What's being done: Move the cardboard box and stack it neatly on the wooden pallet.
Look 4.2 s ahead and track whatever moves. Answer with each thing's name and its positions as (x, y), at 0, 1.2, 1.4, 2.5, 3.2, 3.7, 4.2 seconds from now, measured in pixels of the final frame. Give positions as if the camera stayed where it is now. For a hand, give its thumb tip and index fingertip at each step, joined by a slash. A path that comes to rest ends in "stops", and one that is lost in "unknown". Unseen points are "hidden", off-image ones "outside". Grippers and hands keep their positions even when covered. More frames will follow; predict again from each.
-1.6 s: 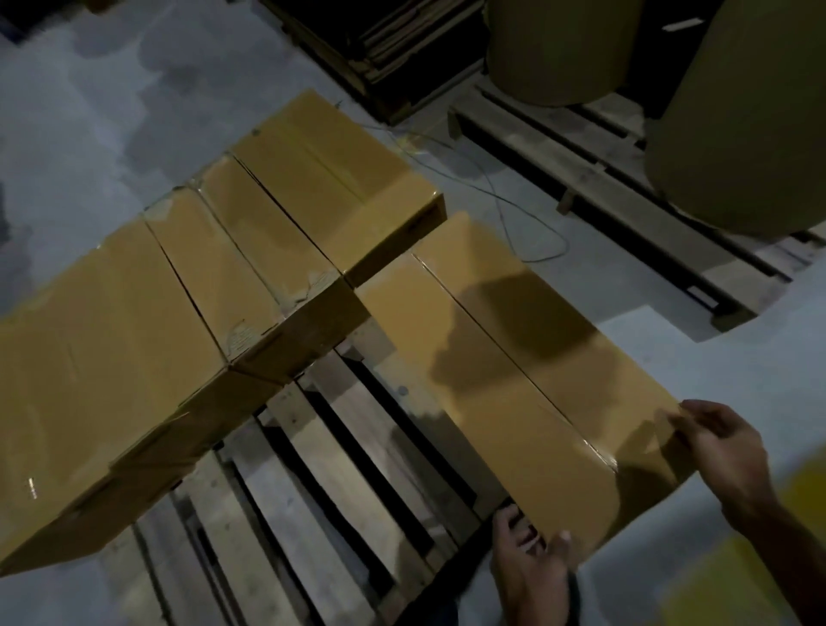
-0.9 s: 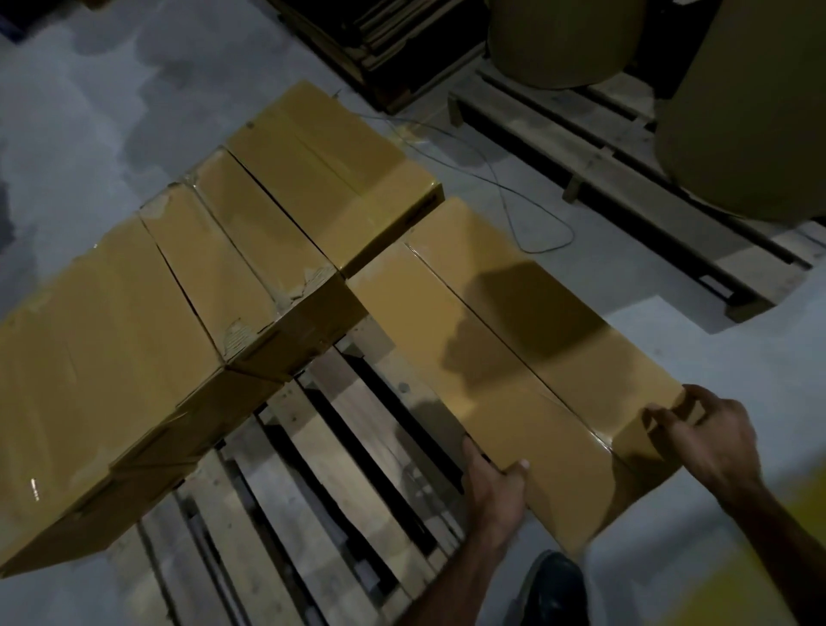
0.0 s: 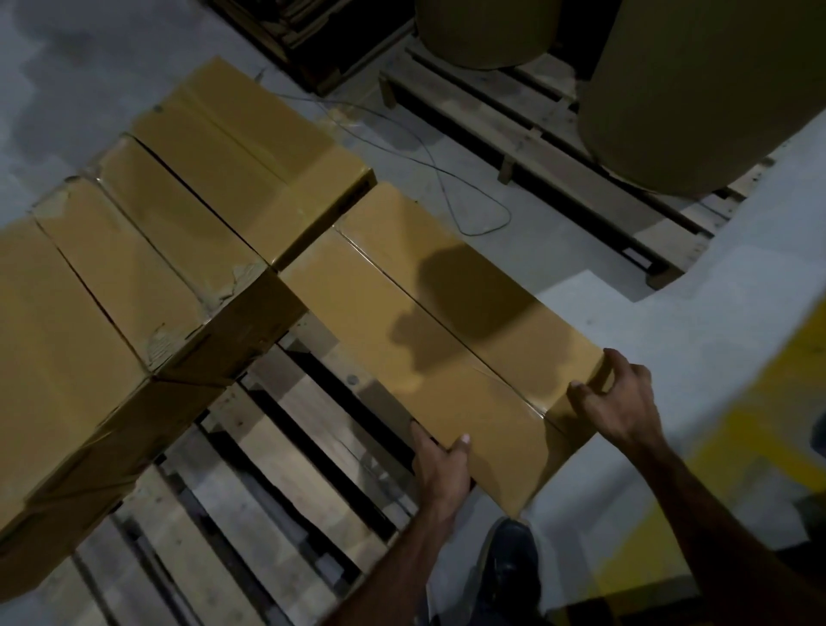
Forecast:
taped brown cardboard box: (445, 336) (437, 320) (437, 319) (438, 318) (428, 310) stops
left hand: (465, 433)/(417, 416) (464, 411)/(412, 397) (462, 409)/(411, 397) (447, 407)/(400, 388) outside unknown
right hand: (567, 382)/(604, 354) (565, 363)/(597, 332) (562, 364)/(594, 331) (558, 372)/(597, 334) outside unknown

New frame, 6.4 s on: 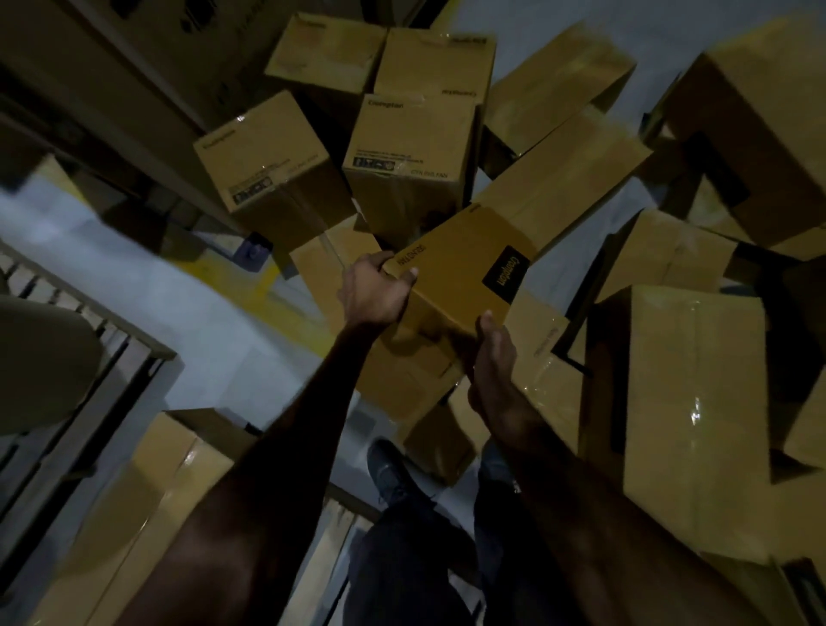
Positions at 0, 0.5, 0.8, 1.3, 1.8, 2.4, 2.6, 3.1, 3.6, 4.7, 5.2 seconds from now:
taped brown cardboard box: (452, 284) (432, 395) (411, 462) (343, 569) outside outside outside outside outside (282, 567) (271, 559)
left hand: (422, 264)/(397, 254) (364, 314)/(346, 322) (267, 443)/(279, 473) outside outside outside outside outside outside (350, 533)/(337, 557) (341, 528)/(329, 548)
right hand: (488, 310)/(484, 326) (517, 320)/(519, 324) (374, 331)/(402, 331) (125, 618)/(175, 562) outside outside outside outside outside (259, 487)/(256, 474) (285, 475)/(270, 455)

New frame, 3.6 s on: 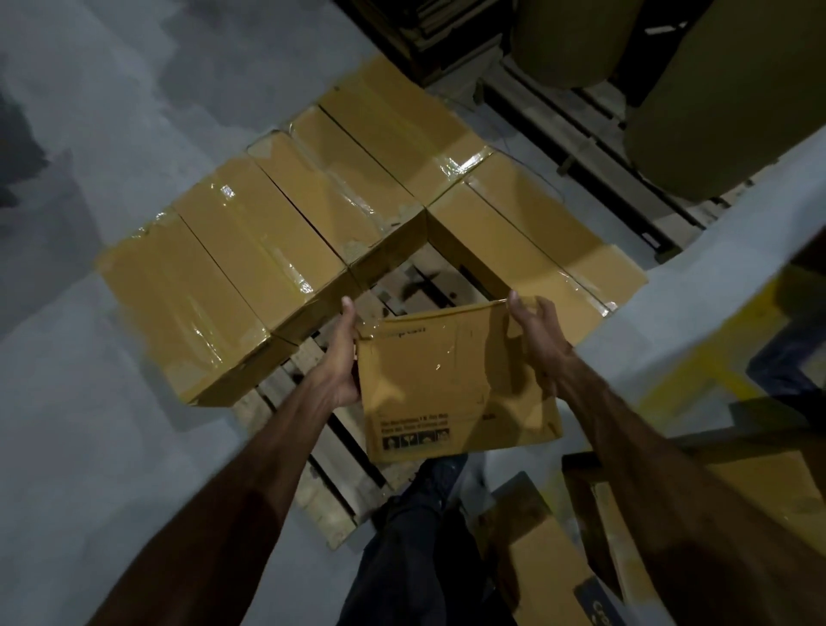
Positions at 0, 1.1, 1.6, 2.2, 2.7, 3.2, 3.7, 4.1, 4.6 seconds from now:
taped brown cardboard box: (457, 379) (465, 373) (457, 348) (456, 331) (456, 323) (454, 321) stops
left hand: (347, 296)/(400, 335) (506, 482)/(481, 449) (492, 444)/(471, 419) (478, 421)/(453, 392) (470, 406)/(450, 379) (464, 399)/(439, 370) (462, 396)/(435, 368) stops
right hand: (511, 289)/(526, 295) (581, 402)/(589, 397) (557, 402)/(575, 384) (554, 381)/(583, 360) (545, 375)/(562, 352) (541, 374)/(552, 357) (538, 377)/(547, 366) (530, 382)/(543, 375) (529, 388)/(546, 368)

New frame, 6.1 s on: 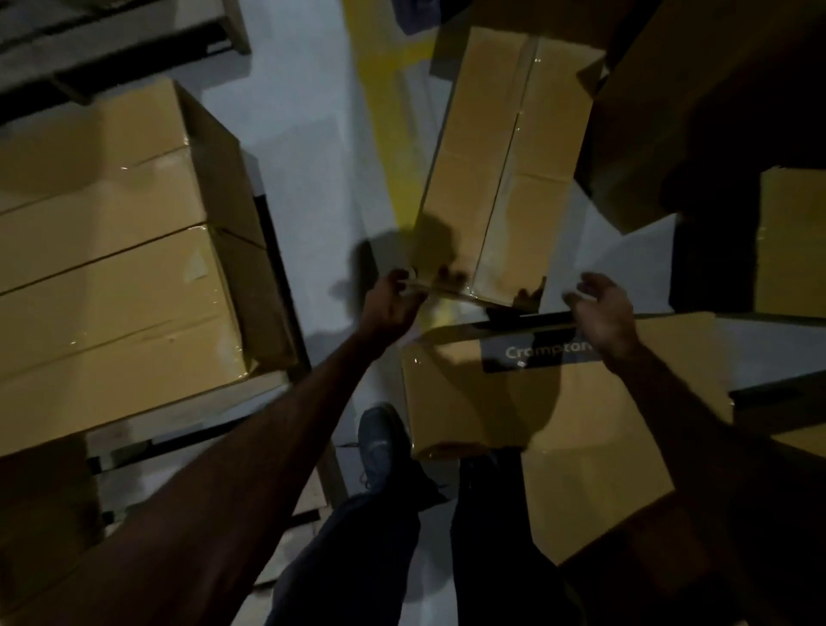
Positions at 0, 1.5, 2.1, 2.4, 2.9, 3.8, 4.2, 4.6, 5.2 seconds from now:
brown cardboard box with torn tape: (506, 168) (356, 128) hidden hidden hidden (62, 619) (137, 543) (150, 520) (158, 496)
left hand: (428, 292)/(405, 281) outside/(104, 105) unknown
right hand: (565, 293)/(581, 282) outside unknown

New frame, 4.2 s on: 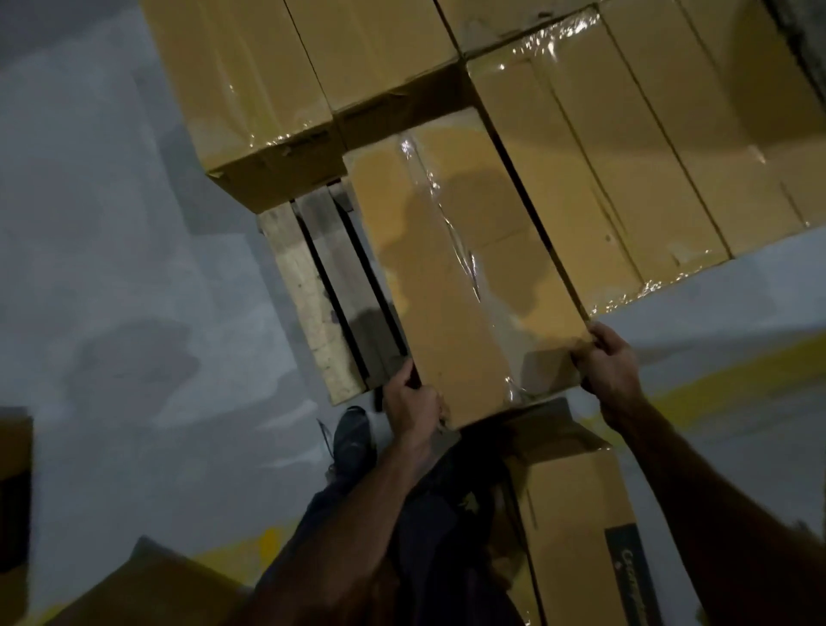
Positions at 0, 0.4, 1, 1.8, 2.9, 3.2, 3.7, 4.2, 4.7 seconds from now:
brown cardboard box with torn tape: (465, 265) (458, 254) (468, 249) (465, 236) (466, 232) (470, 233) (473, 226) (458, 239) (456, 238)
left hand: (430, 399)/(430, 354) (432, 373)/(419, 335) (438, 357)/(438, 319) (435, 335)/(425, 301) (427, 330)/(426, 322) (422, 301)/(418, 294) (391, 198)/(383, 159) (346, 167)/(340, 103) (351, 153)/(340, 105)
right hand: (575, 347)/(570, 331) (551, 343)/(546, 330) (553, 355)/(560, 349) (552, 341)/(560, 328) (548, 336)/(558, 327) (523, 349)/(536, 346) (448, 328)/(499, 313) (402, 287)/(448, 274) (404, 283)/(444, 266)

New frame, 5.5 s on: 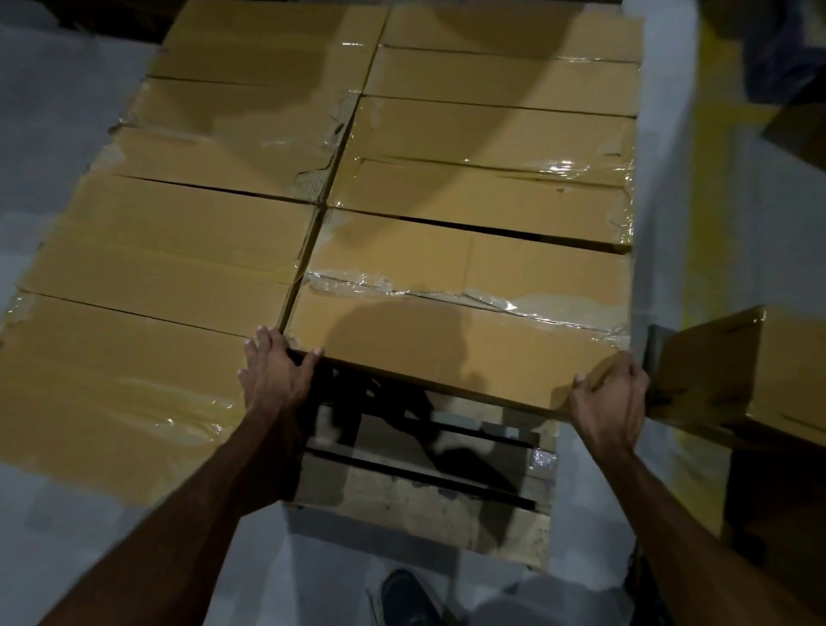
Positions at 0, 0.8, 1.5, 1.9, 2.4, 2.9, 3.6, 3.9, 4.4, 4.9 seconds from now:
left hand: (318, 349)/(273, 333) (319, 359)/(275, 332) (320, 346)/(288, 341) (320, 348)/(288, 345) (313, 346)/(284, 339) (320, 352)/(280, 329) (320, 346)/(283, 334) (320, 347)/(285, 334) (333, 337)/(291, 328) (357, 274)/(317, 223)
right hand: (577, 378)/(617, 357) (587, 391)/(629, 358) (589, 392)/(610, 369) (591, 399)/(620, 368) (589, 382)/(612, 352) (585, 382)/(611, 357) (583, 378)/(602, 365) (584, 380)/(601, 372) (575, 371)/(599, 358) (568, 265)/(619, 244)

